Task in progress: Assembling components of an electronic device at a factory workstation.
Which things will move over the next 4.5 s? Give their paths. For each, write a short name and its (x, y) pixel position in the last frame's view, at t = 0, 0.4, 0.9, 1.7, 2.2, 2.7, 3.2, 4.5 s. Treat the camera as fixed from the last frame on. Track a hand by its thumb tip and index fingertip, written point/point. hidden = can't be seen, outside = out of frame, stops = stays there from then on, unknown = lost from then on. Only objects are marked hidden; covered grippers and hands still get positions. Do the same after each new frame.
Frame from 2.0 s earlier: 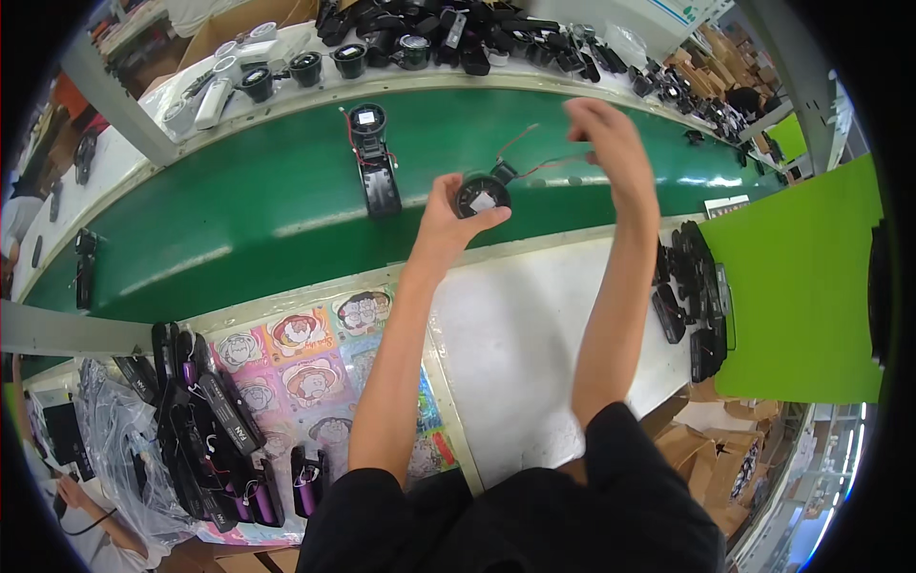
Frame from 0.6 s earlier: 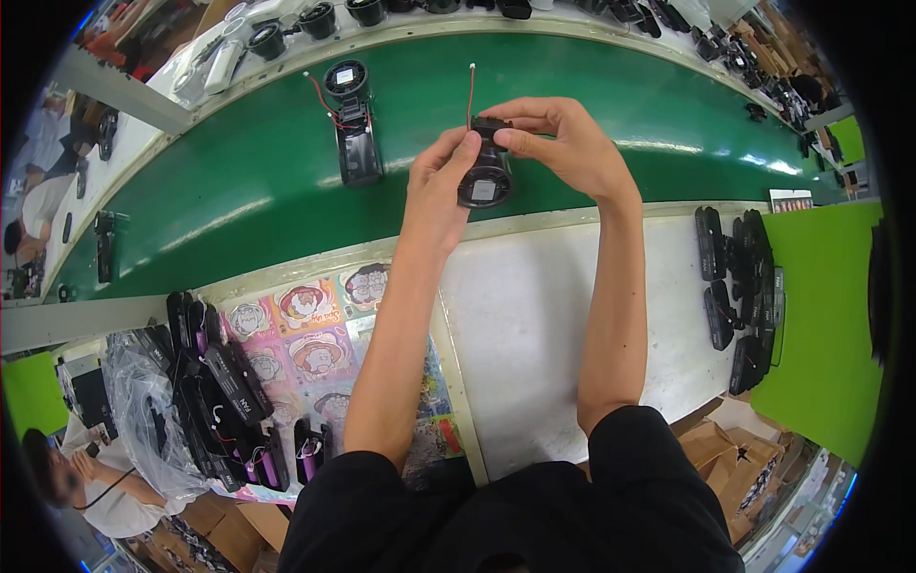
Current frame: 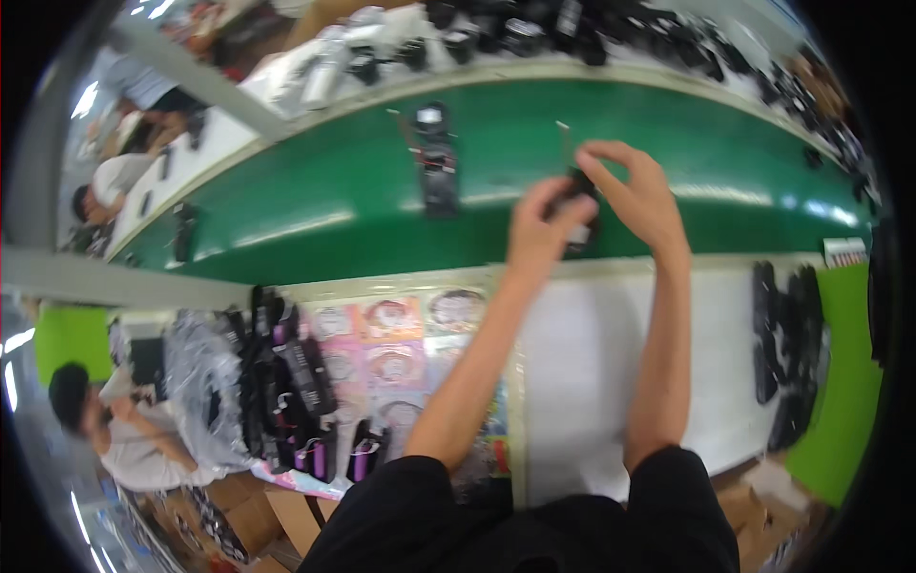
round black fan head with red wires: (575, 222) (567, 211) (569, 205) (544, 200) (663, 170) (809, 206) (793, 198) (583, 137)
small black hinge cover: (580, 182) (571, 190) (573, 178) (534, 160) (664, 119) (829, 164) (801, 144) (549, 93)
left hand: (586, 201)/(578, 182) (581, 200)/(572, 177) (581, 203)/(565, 180) (524, 179)/(549, 174) (333, 430)/(176, 124) unknown
right hand: (587, 158)/(591, 151) (568, 194)/(565, 183) (585, 150)/(577, 146) (550, 199)/(586, 129) (649, 162)/(661, 127) (809, 178)/(811, 164) (790, 182)/(793, 176) (597, 156)/(604, 106)

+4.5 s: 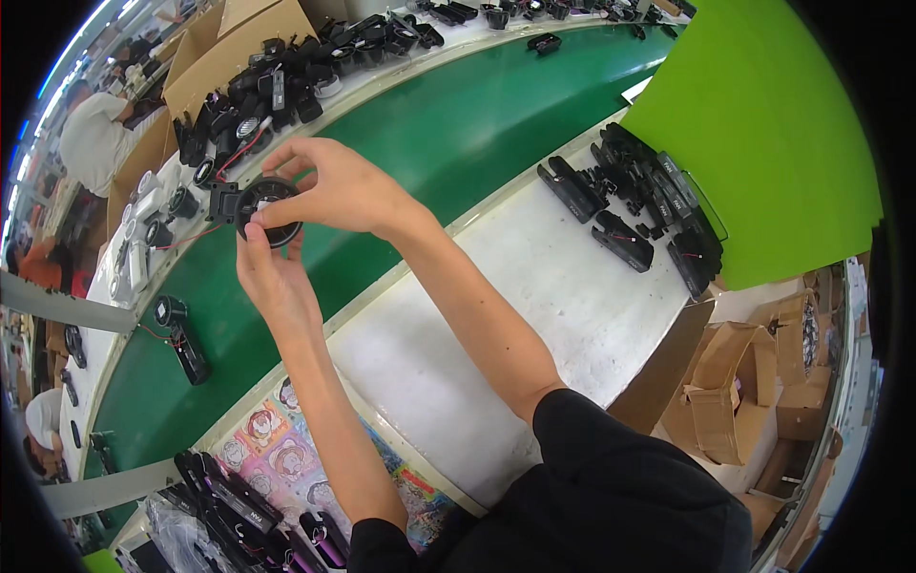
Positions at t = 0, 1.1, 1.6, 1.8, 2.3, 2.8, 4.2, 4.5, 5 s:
round black fan head with red wires: (266, 211) (348, 230) (347, 225) (336, 223) (301, 255) (289, 270) (331, 224) (328, 237) (322, 251)
black fan handle shell: (544, 44) (536, 42) (520, 43) (481, 33) (406, 370) (385, 393) (358, 327) (356, 330) (354, 335)
small black hinge cover: (223, 202) (319, 214) (316, 211) (306, 212) (273, 229) (253, 292) (350, 265) (344, 277) (342, 283)
left hand: (243, 227)/(264, 203) (331, 230)/(342, 227) (332, 225)/(340, 221) (322, 223)/(332, 219) (268, 258)/(290, 257) (283, 297)/(286, 274) (328, 287)/(358, 265) (343, 295)/(359, 273) (345, 289)/(356, 278)
right hand: (268, 223)/(275, 172) (518, 50)/(528, 55) (523, 46)/(534, 54) (500, 43)/(509, 45) (421, 320)/(413, 312) (305, 292)/(296, 240) (324, 215)/(325, 220) (320, 231)/(323, 227) (316, 248)/(315, 239)

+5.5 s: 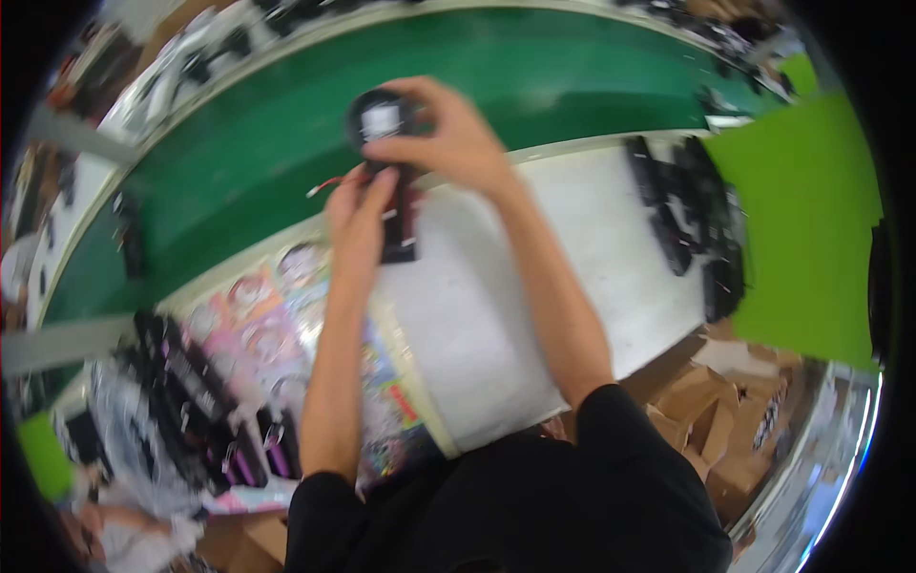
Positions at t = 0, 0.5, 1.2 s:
round black fan head with red wires: (382, 120) (359, 112) (379, 51)
black fan handle shell: (396, 215) (383, 209) (394, 113)
small black hinge cover: (386, 156) (366, 150) (384, 75)
left hand: (392, 166)/(398, 161) (351, 165)/(361, 151) (375, 82)/(378, 93)
right hand: (381, 150)/(393, 88) (373, 169)/(382, 120) (518, 63)/(551, 44)

